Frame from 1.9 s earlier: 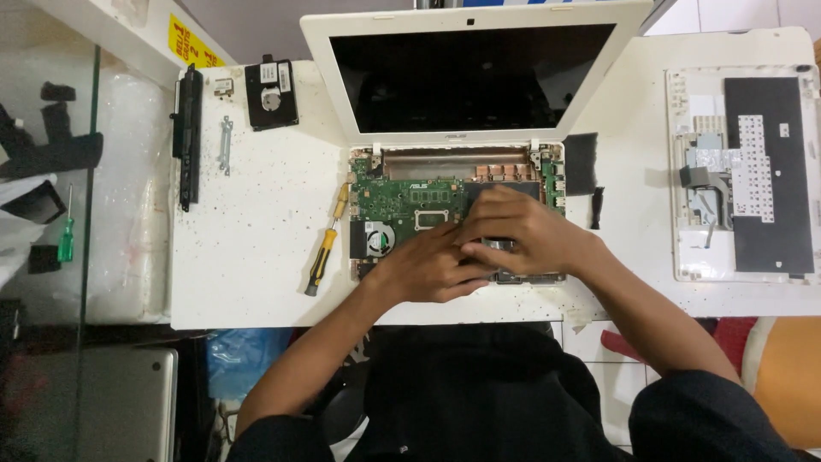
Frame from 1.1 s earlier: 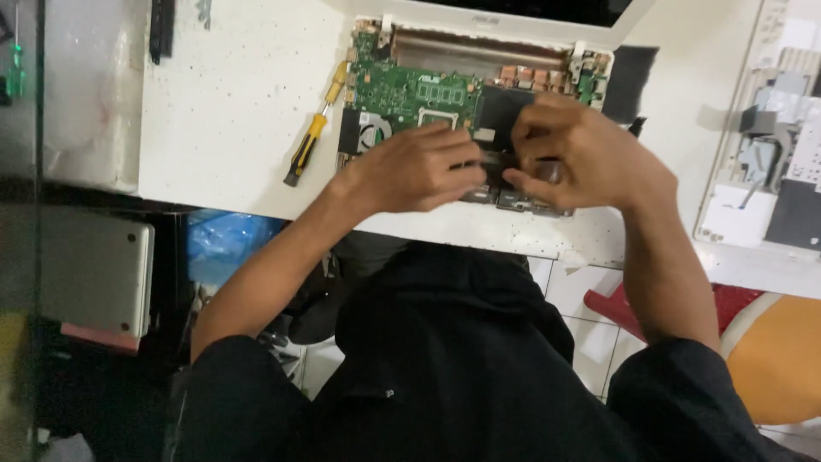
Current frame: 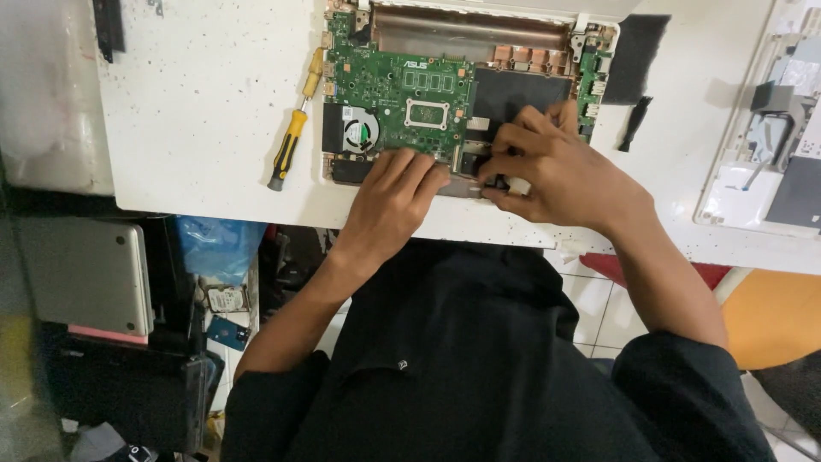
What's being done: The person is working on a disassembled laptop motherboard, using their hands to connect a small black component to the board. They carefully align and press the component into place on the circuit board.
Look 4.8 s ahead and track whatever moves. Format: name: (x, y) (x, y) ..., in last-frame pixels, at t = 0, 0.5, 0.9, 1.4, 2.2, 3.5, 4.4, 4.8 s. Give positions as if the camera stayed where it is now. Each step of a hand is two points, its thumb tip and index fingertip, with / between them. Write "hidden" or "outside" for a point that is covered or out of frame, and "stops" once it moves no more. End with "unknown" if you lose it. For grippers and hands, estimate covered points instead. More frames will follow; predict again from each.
left hand: (441, 174)/(439, 174) (432, 172)/(432, 170) (438, 176)/(452, 170) (451, 182)/(460, 178) (451, 170)/(461, 174) (450, 183)/(455, 187) (444, 178)/(447, 179) (446, 177)/(453, 178)
right hand: (484, 198)/(486, 179) (475, 181)/(482, 174) stops

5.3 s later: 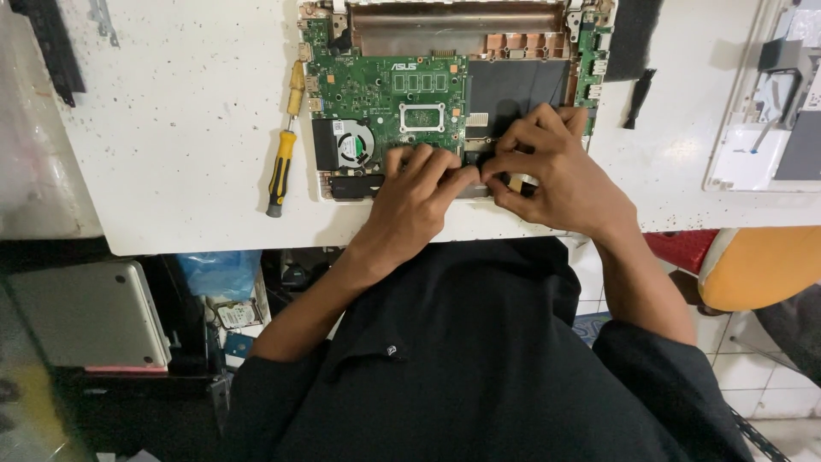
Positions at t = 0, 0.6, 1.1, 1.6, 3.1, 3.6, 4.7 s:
thin speaker cable with small connector: (480, 171) (481, 177) (478, 174) (466, 171) (448, 166) stops
left hand: (457, 172)/(472, 171) (457, 171)/(470, 179) (458, 170)/(471, 174) (438, 166)/(452, 175) (426, 162)/(429, 183) (423, 164)/(440, 171) (423, 163)/(440, 167)
right hand: (484, 180)/(492, 177) (487, 180)/(497, 182) (488, 178)/(506, 186) (491, 169)/(505, 186) (474, 180)/(474, 187) (471, 172)/(475, 179) (466, 182)/(457, 181)

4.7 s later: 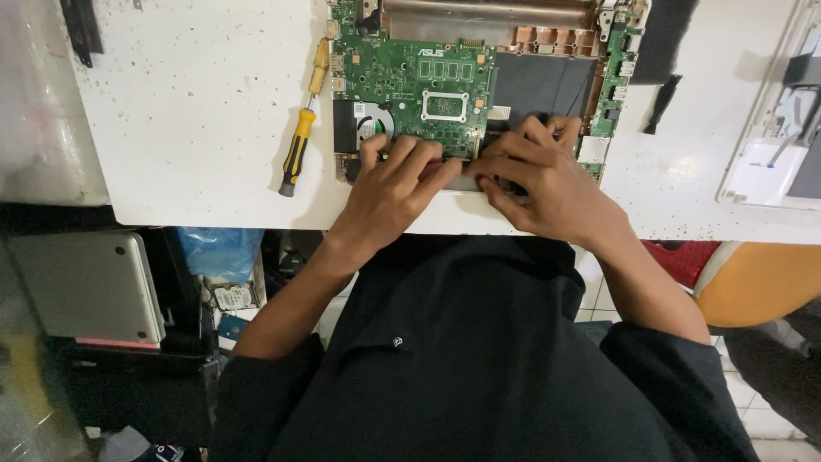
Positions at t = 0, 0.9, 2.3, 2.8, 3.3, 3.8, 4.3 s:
left hand: (439, 154)/(456, 159) (427, 158)/(447, 164) (455, 164)/(447, 164) (435, 165)/(441, 167) (430, 164)/(440, 163) (440, 169)/(447, 166) (440, 170)/(446, 167)
right hand: (481, 176)/(472, 175) (469, 169)/(490, 163) (463, 173)/(489, 168) (468, 172)/(485, 163) (468, 168)/(487, 159) (474, 168)/(481, 166) (472, 171)/(483, 165)

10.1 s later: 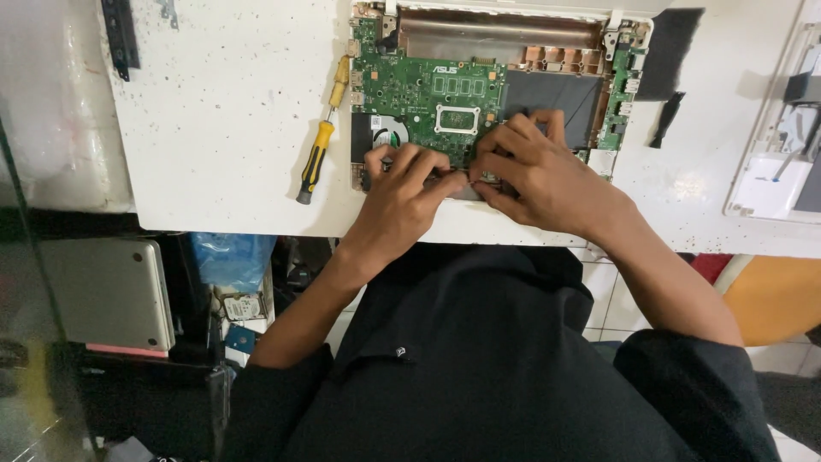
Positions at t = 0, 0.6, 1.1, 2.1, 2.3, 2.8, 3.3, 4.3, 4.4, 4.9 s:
left hand: (451, 179)/(461, 180) (458, 178)/(457, 180) (455, 173)/(456, 181) (456, 175)/(455, 180) (458, 174)/(457, 179) (445, 167)/(457, 179) (450, 169)/(464, 181) stops
right hand: (475, 183)/(489, 177) (475, 184)/(492, 184) (479, 175)/(486, 175) (476, 182)/(490, 178) (477, 181)/(481, 176) (485, 177)/(487, 185) (485, 183)/(484, 186) (493, 170)/(491, 184) stops

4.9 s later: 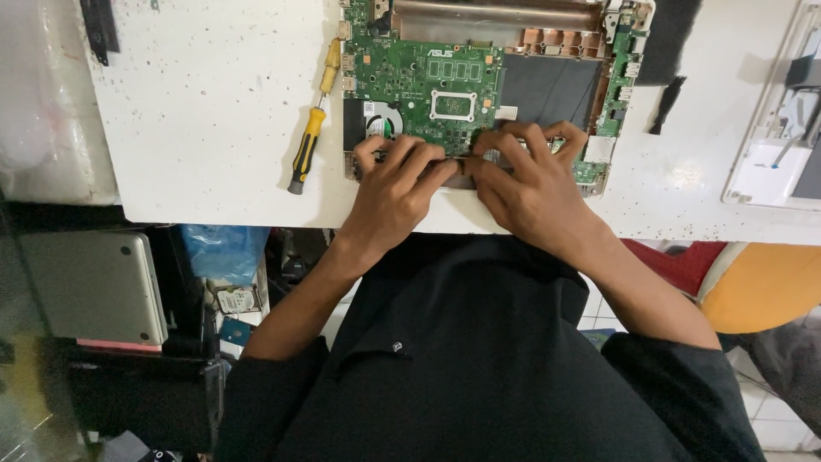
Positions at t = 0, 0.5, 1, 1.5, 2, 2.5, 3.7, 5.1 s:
left hand: (442, 158)/(449, 171) (450, 162)/(452, 171) (450, 164)/(442, 164) (459, 159)/(444, 169) (455, 159)/(451, 167) (449, 160)/(451, 165) (464, 163)/(454, 177) (444, 166)/(444, 175)

